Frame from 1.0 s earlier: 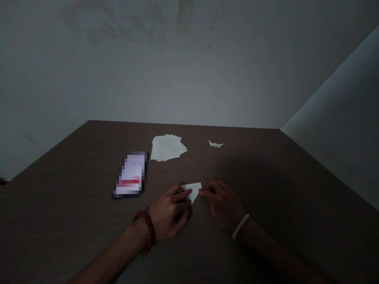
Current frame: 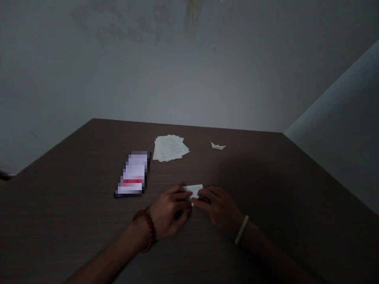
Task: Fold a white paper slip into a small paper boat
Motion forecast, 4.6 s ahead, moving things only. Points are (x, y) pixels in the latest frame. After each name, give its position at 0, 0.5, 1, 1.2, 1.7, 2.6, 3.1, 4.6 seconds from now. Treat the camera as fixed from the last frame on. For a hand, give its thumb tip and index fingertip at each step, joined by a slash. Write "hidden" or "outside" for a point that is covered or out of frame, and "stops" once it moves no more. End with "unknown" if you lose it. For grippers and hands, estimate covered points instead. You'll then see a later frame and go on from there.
left hand: (189, 210)/(195, 212) (187, 208)/(196, 205) (185, 209)/(196, 202) (186, 208)/(196, 201) (184, 213)/(195, 207) (187, 214)/(195, 209) (188, 203)/(190, 206) (186, 197)/(189, 187)
right hand: (204, 206)/(192, 201) (205, 207)/(193, 206) (205, 208)/(192, 206) (205, 209)/(193, 207) (211, 208)/(195, 209) (216, 196)/(202, 193) (202, 191)/(200, 183) (191, 197)/(193, 187)

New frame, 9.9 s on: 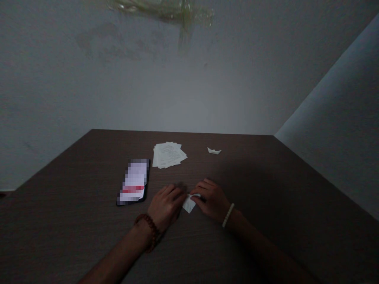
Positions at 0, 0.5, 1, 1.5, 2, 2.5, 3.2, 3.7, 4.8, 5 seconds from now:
left hand: (182, 201)/(187, 198) (182, 201)/(186, 200) (182, 199)/(187, 195) (185, 201)/(186, 201) (184, 201)/(186, 203) (185, 199)/(186, 200) (182, 203)/(183, 207) (180, 206)/(183, 207) (181, 207)/(186, 205) (180, 206)/(187, 202)
right hand: (191, 198)/(191, 196) (192, 198)/(190, 198) (192, 198)/(189, 196) (190, 201)/(191, 198) (190, 200)/(190, 200) (190, 197)/(190, 198) (194, 200)/(191, 202) (198, 202)/(190, 201) (205, 204)/(196, 198) (206, 201)/(199, 198)

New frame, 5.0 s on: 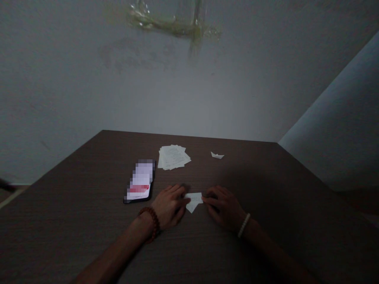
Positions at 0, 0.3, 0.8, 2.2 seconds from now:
right hand: (209, 204)/(202, 201) (208, 207)/(203, 209) (203, 215)/(196, 213) (202, 214)/(196, 211)

